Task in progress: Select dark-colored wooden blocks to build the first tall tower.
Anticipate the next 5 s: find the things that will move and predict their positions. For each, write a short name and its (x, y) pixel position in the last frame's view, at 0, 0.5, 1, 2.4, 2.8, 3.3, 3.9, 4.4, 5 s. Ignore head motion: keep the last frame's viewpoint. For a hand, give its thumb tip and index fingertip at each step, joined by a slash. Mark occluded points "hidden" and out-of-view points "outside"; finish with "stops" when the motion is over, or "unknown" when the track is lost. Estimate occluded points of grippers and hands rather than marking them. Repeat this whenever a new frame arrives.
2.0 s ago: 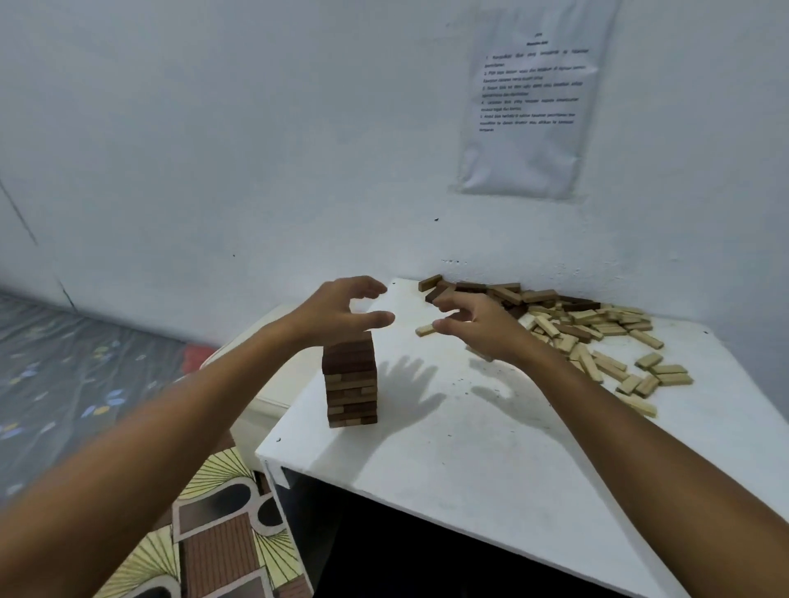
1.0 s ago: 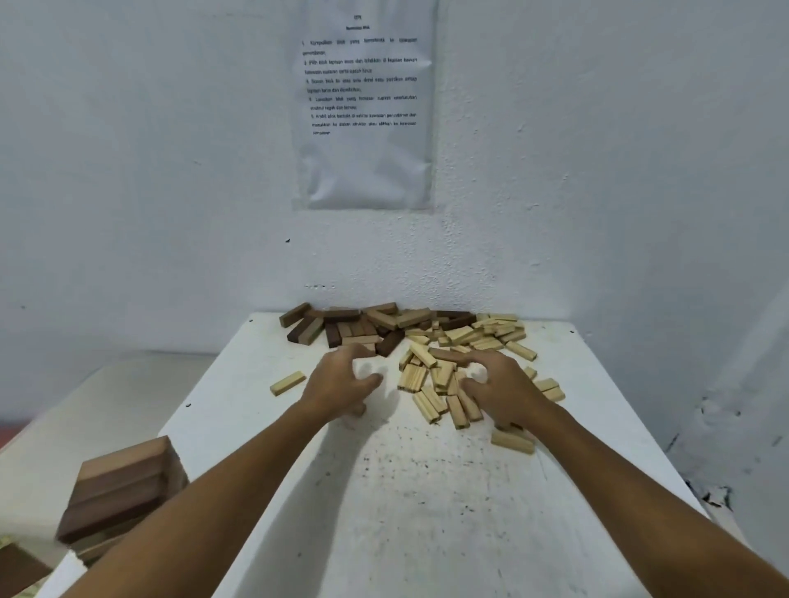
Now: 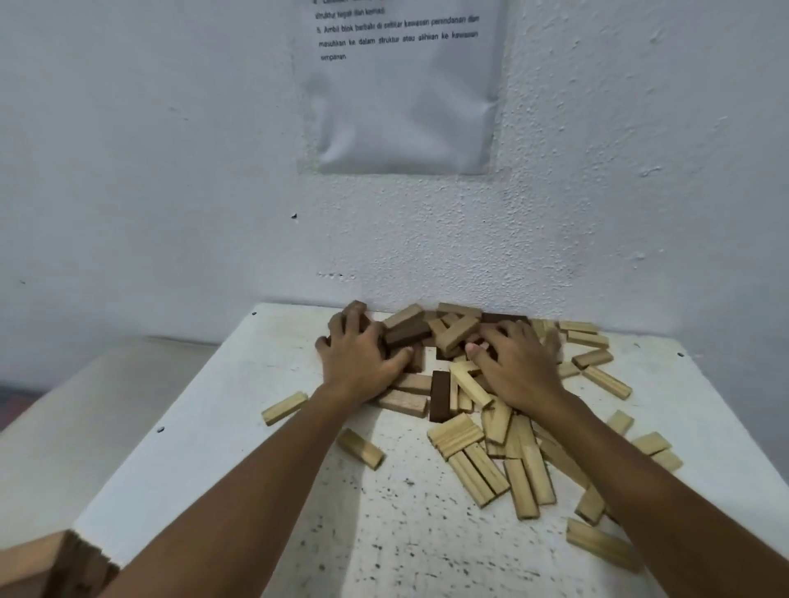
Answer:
pile of loose wooden blocks: (459, 382) (472, 395) (476, 403) (508, 389) stops
row of three brown wooden blocks: hidden hidden hidden (434, 464) (417, 468) (412, 460) (383, 558) outside outside
left hand: (411, 349)/(386, 330) (406, 344)/(395, 333) (449, 435)/(424, 381) (422, 491)/(424, 463) (394, 494)/(397, 471) (397, 489)/(402, 445) outside/(363, 548) outside outside
right hand: (469, 342)/(477, 331) (504, 364)/(499, 335) (490, 369)/(487, 332) (474, 453)/(456, 416) (439, 457)/(446, 439) (455, 454)/(440, 459) (429, 569)/(417, 544) outside/(460, 567) outside

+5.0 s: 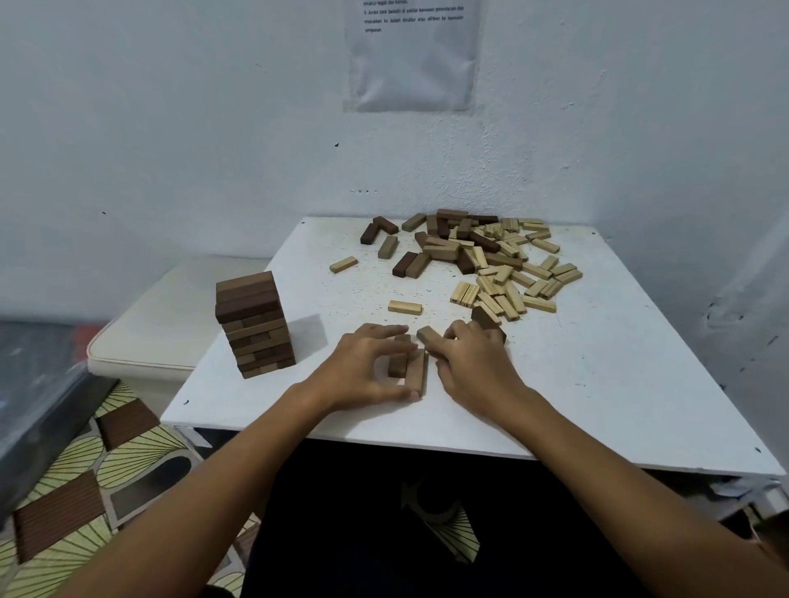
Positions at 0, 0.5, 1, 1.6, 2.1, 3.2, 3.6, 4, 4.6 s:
row of three brown wooden blocks: (415, 366) (418, 369) (417, 371) (418, 372) (414, 334) (247, 268) (243, 279) stops
left hand: (419, 393)/(420, 345) (423, 402)/(420, 357) (417, 398)/(418, 342) (420, 400)/(403, 339) (412, 362)/(397, 305) (246, 290)/(227, 242) (242, 300)/(224, 256) (238, 303)/(222, 260) (239, 306)/(228, 262)
right hand: (438, 353)/(422, 330) (433, 385)/(423, 350) (427, 399)/(414, 338) (425, 406)/(413, 327) (422, 363)/(411, 289) (261, 294)/(240, 226) (258, 301)/(238, 236) (254, 305)/(233, 239) (255, 307)/(233, 239)

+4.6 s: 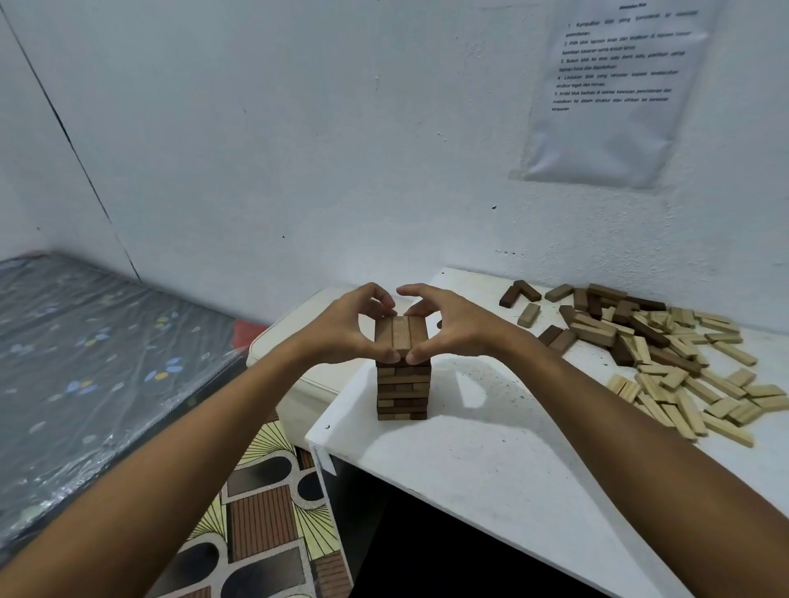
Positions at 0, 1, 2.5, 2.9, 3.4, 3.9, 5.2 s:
row of three dark and tan wooden blocks: hidden hidden (566, 443) (566, 473) stops
left hand: (400, 358)/(393, 312) (587, 378)/(587, 348) (551, 457)/(554, 453) (561, 501)/(562, 472) (586, 518)/(565, 467) (571, 452)/(579, 392) (541, 492)/(548, 407)
right hand: (407, 358)/(399, 289) (637, 436)/(631, 402) (577, 451)/(574, 436) (584, 476)/(569, 462) (596, 474)/(571, 457) (611, 442)/(595, 420) (582, 509)/(598, 403)

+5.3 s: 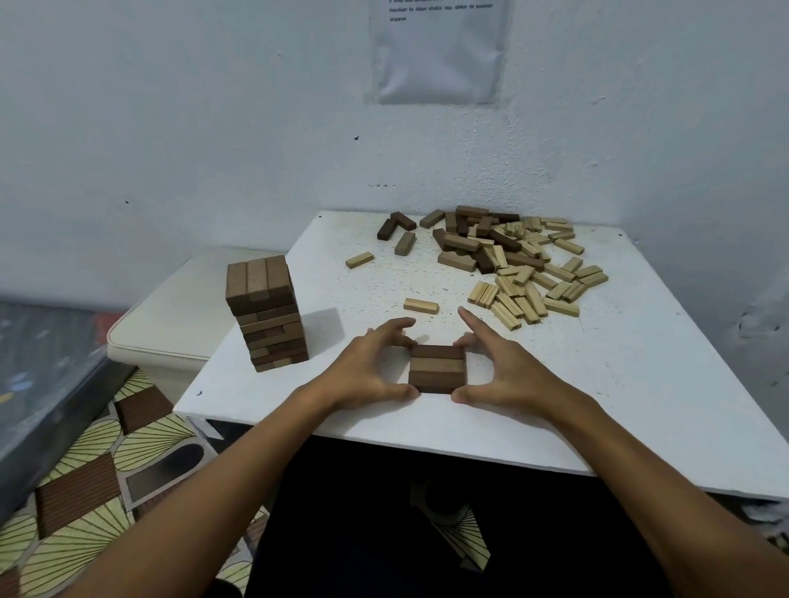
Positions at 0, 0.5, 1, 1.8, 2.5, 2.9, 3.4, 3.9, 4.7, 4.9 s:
row of three dark and tan wooden blocks: (438, 367) (434, 305) (317, 223) (255, 264) stops
pale wooden block: (422, 306) (422, 306) (422, 306) (422, 306) (422, 306) (422, 306) (422, 306) (422, 306) (465, 259) hidden
left hand: (418, 392)/(415, 321) (416, 329)/(401, 267) (294, 248)/(269, 190) (231, 286)/(216, 241) (233, 292)/(222, 247) (233, 291)/(224, 248) (246, 224)/(244, 211) (431, 225)/(429, 208) (457, 280)/(458, 252) (466, 275)/(469, 233)
right hand: (452, 397)/(458, 306) (449, 333)/(460, 244) (338, 255)/(349, 167) (274, 282)/(271, 212) (274, 286)/(272, 216) (273, 286)/(272, 218) (306, 225)/(304, 208) (443, 239)/(439, 221) (532, 267)/(521, 263) (527, 251)/(520, 246)

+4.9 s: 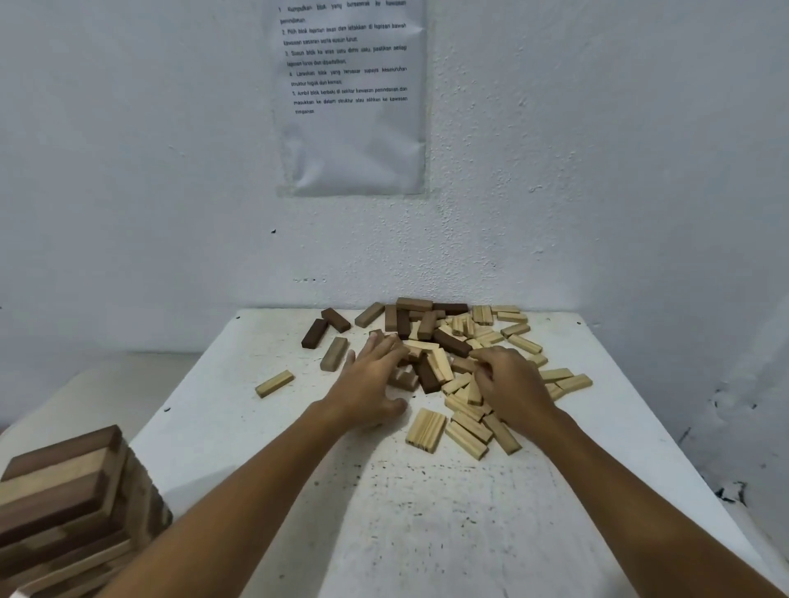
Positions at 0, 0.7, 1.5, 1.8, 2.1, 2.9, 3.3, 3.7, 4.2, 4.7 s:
row of three brown wooden blocks: (402, 370) (398, 378) (374, 481) (347, 566) outside outside outside outside (353, 574) (168, 440)
left hand: (407, 397)/(407, 342) (406, 389)/(399, 356) (399, 489)/(383, 452) (366, 576)/(341, 544) outside outside/(365, 544) outside/(366, 545) outside/(361, 544) outside/(342, 480) (181, 480)/(172, 350)
right hand: (476, 364)/(469, 354) (456, 363)/(459, 353) (417, 446)/(407, 419) (404, 528)/(395, 504) (396, 568)/(382, 535) outside/(379, 526) outside/(371, 534) outside/(367, 540) outside/(355, 492) (178, 491)/(181, 358)

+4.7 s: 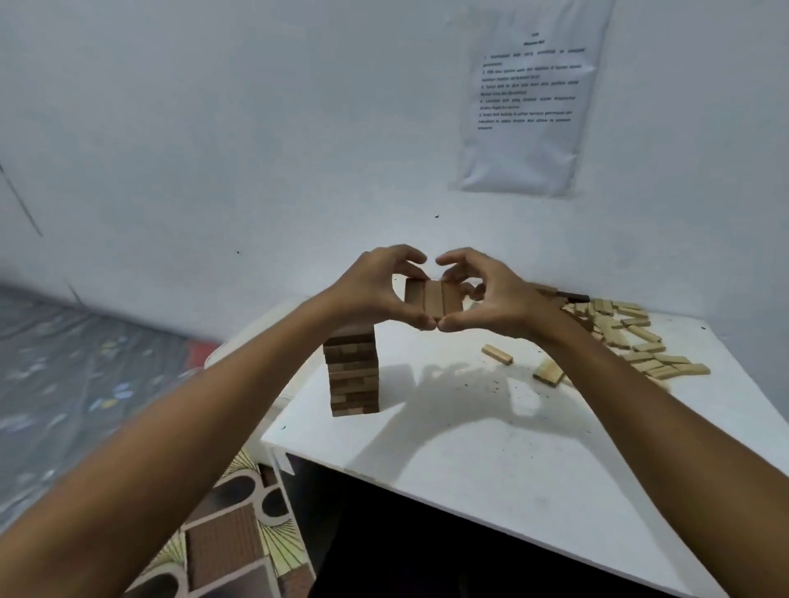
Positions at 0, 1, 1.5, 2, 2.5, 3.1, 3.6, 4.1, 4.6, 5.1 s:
row of three brown wooden blocks: (433, 300) (346, 313) stops
pale wooden block: (497, 354) (497, 354) (497, 354) (497, 354) (497, 354) (497, 354) (497, 354) (509, 353) (521, 353) (527, 356)
left hand: (434, 323)/(424, 261) (346, 331)/(334, 283) (345, 335)/(336, 286) (343, 333)/(337, 286) (332, 321)/(337, 303) (333, 321)/(336, 301) (398, 272)/(393, 253) (529, 349)/(523, 324) (540, 373)/(534, 353) (491, 321)/(485, 299)
right hand: (438, 324)/(436, 263) (350, 330)/(342, 291) (350, 332)/(341, 292) (359, 308)/(350, 286) (368, 326)/(361, 296) (368, 323)/(360, 295) (434, 288)/(433, 270) (567, 351)/(563, 334) (570, 372)/(570, 352) (523, 319)/(517, 304)

